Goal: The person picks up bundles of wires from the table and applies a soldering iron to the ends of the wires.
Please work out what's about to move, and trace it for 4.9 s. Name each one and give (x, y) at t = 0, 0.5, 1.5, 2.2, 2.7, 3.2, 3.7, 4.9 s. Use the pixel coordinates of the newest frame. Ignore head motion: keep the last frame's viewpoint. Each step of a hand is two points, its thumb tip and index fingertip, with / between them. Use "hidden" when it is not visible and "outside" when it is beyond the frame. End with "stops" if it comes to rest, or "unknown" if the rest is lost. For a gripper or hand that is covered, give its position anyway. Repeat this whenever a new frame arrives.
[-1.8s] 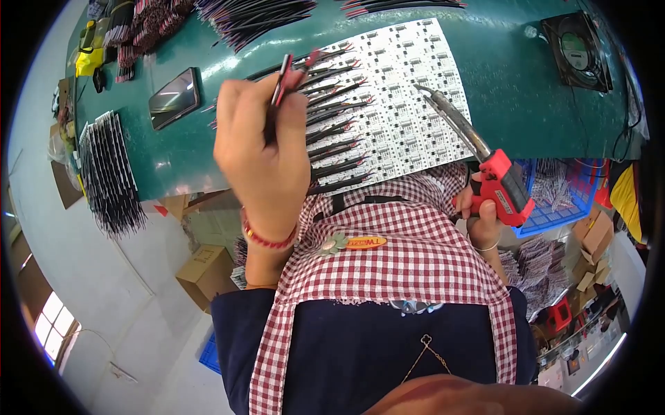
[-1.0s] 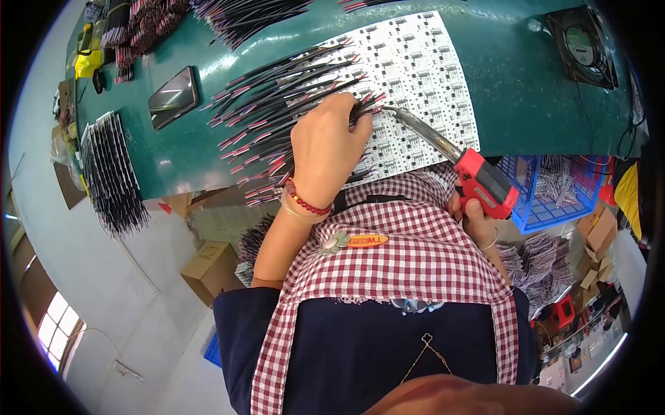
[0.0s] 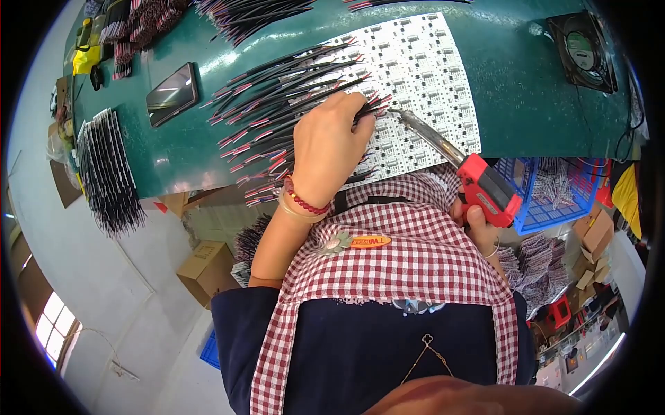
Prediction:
red soldering gun: (473, 170) (479, 172) (469, 176) (466, 179) (487, 179) (520, 157) (513, 136) (462, 163)
white circuit board panel with attached wires: (389, 100) (389, 100) (389, 100) (389, 100) (389, 100) (386, 94) (379, 89) (371, 86)
bunch of black wires with red tips: (363, 110) (364, 108) (364, 110) (365, 108) (363, 105) (363, 163) (360, 155) (351, 120)
left hand: (368, 118)/(358, 114) (368, 117)/(357, 112) (369, 118)/(359, 110) (370, 118)/(358, 109) (362, 117)/(351, 110) (379, 179)/(385, 159) (377, 169)/(376, 149) (355, 125)/(343, 123)
right hand: (472, 207)/(458, 207) (476, 208)/(459, 211) (466, 212)/(454, 215) (451, 217)/(449, 210) (477, 215)/(459, 194) (524, 195)/(492, 154) (516, 177)/(482, 140) (460, 199)/(452, 204)

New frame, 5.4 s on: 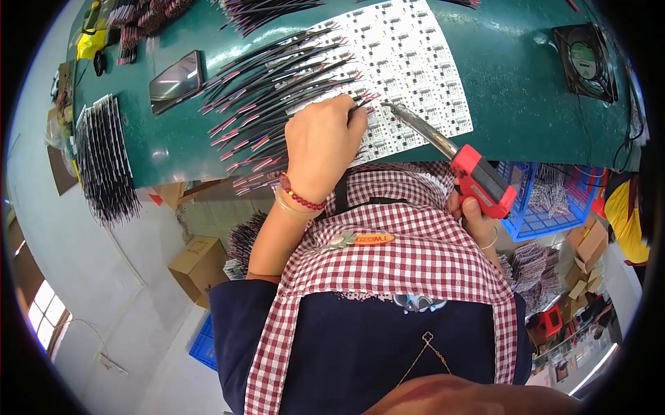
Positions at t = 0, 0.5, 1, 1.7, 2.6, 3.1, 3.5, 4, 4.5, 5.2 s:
red soldering gun: (467, 162) (459, 164) (469, 165) (469, 168) (467, 171) (467, 176) (476, 179) (481, 187) (466, 185) (471, 186)
bunch of black wires with red tips: (354, 107) (355, 106) (356, 106) (355, 106) (359, 105) (361, 107) (362, 110) (356, 132) stops
left hand: (362, 109)/(344, 121) (362, 109)/(345, 119) (361, 109)/(345, 115) (364, 111)/(345, 115) (365, 113)/(349, 112) (368, 115)/(352, 115) (365, 116)/(352, 113) (366, 134)/(357, 131) stops
right hand: (465, 199)/(455, 195) (455, 201)/(451, 202) (464, 202)/(456, 206) (460, 207)/(455, 207) (461, 207)/(452, 209) (458, 211)/(450, 206) (467, 215)/(453, 215) (477, 228)/(460, 189) (459, 221)/(449, 212) (466, 222)/(452, 216)

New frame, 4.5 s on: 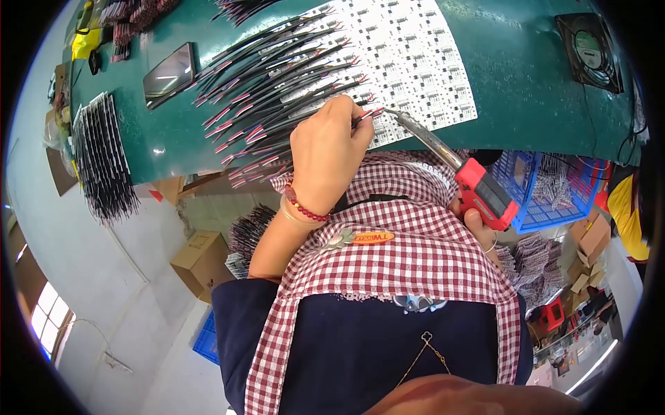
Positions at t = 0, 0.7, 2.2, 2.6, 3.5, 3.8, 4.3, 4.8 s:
red soldering gun: (471, 175) (477, 176) (468, 185) (466, 186) (466, 184) (471, 186) (465, 187) (484, 184)
left hand: (363, 119)/(352, 122) (364, 119)/(354, 119) (369, 119)/(362, 115) (366, 119)/(360, 115) (368, 119)/(357, 119) (366, 120)/(357, 120) (366, 119)/(357, 118) (366, 120)/(355, 109)
right hand: (464, 213)/(454, 203) (471, 214)/(457, 208) (456, 222)/(454, 210) (448, 223)/(451, 208) (452, 221)/(452, 203) (455, 222)/(453, 208) (449, 224)/(451, 210) (474, 219)/(460, 203)

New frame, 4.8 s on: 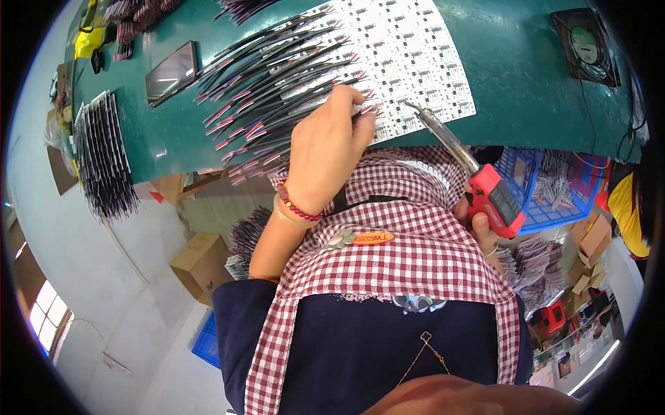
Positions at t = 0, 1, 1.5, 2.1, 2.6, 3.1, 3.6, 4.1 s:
red soldering gun: (484, 182) (465, 181) (464, 179) (478, 173) (499, 153) (462, 159) (452, 154) (457, 160)
bunch of black wires with red tips: (359, 114) (363, 112) (361, 110) (358, 106) (300, 114) (346, 105) (356, 96) (357, 93)
left hand: (367, 117)/(357, 106) (371, 118)/(357, 118) (369, 117)/(358, 116) (364, 110)/(353, 110) (311, 118)/(306, 107) (354, 111)/(343, 108) (358, 102)/(348, 100) (357, 98)/(345, 100)
right hand: (475, 216)/(461, 201) (453, 215)/(452, 207) (454, 212)/(453, 203) (466, 211)/(455, 199) (496, 194)/(480, 151) (453, 197)/(444, 198) (441, 193)/(436, 185) (448, 194)/(440, 190)

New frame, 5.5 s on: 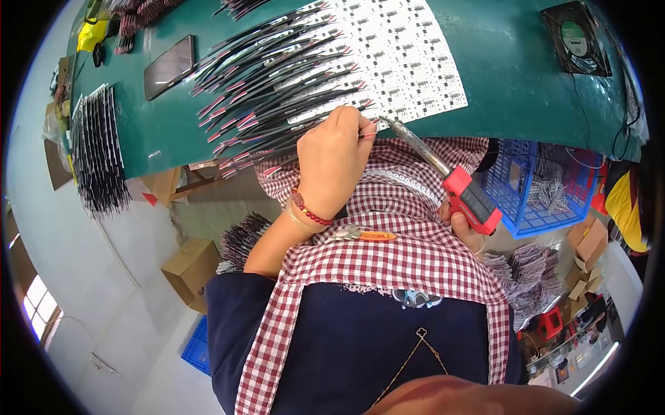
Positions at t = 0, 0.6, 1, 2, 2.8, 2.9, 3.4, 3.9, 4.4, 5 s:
red soldering gun: (457, 182) (468, 191) (461, 195) (469, 199) (468, 204) (472, 203) (499, 197) (541, 190) (555, 161) (557, 132)
left hand: (369, 126)/(359, 129) (372, 127)/(360, 129) (374, 128)/(365, 128) (372, 128)/(366, 128) (372, 129)/(368, 129) (372, 129)/(368, 128) (292, 100)/(291, 112) outside outside outside
right hand: (448, 216)/(445, 212) (453, 227)/(451, 215) (444, 228)/(444, 214) (453, 232)/(448, 222) (448, 236)/(445, 218) (452, 236)/(447, 217) (489, 232)/(478, 196) (533, 224)/(518, 184) (551, 197)/(529, 159) (561, 170)/(528, 132)

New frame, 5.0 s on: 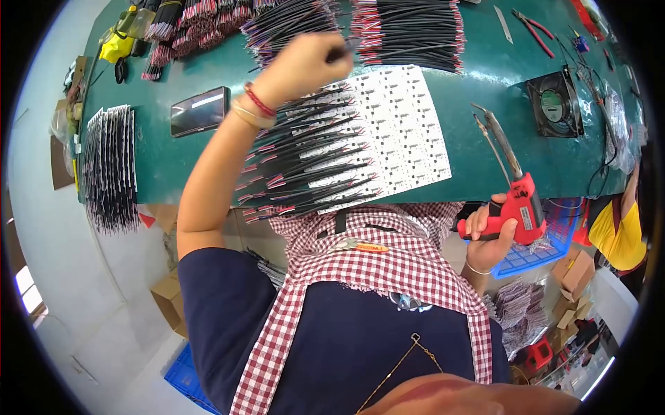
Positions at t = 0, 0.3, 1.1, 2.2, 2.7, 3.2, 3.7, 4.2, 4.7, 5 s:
red soldering gun: (519, 194) (473, 154) (427, 120) (463, 140) (457, 149) (459, 155) (491, 181) (470, 179) (460, 181) (453, 181)
bunch of black wires with blue tips: (338, 53) (335, 72) (347, 70) (371, 80) (384, 92) (391, 99) (373, 77) (389, 117) stops
left hand: (347, 64)/(341, 57) (342, 83)/(333, 80) (351, 79)/(341, 78) (370, 91)/(361, 87) (378, 101)/(372, 96) (380, 106)/(375, 100) (372, 84)/(361, 79) (392, 124)/(380, 116) stops
right hand: (520, 222)/(496, 195) (473, 186)/(454, 167) (428, 151)/(421, 164) (462, 171)/(450, 164) (456, 181)/(449, 182) (458, 186)/(448, 182) (493, 211)/(474, 194) (475, 208)/(456, 195) (456, 212)/(447, 208) (445, 219)/(446, 213)

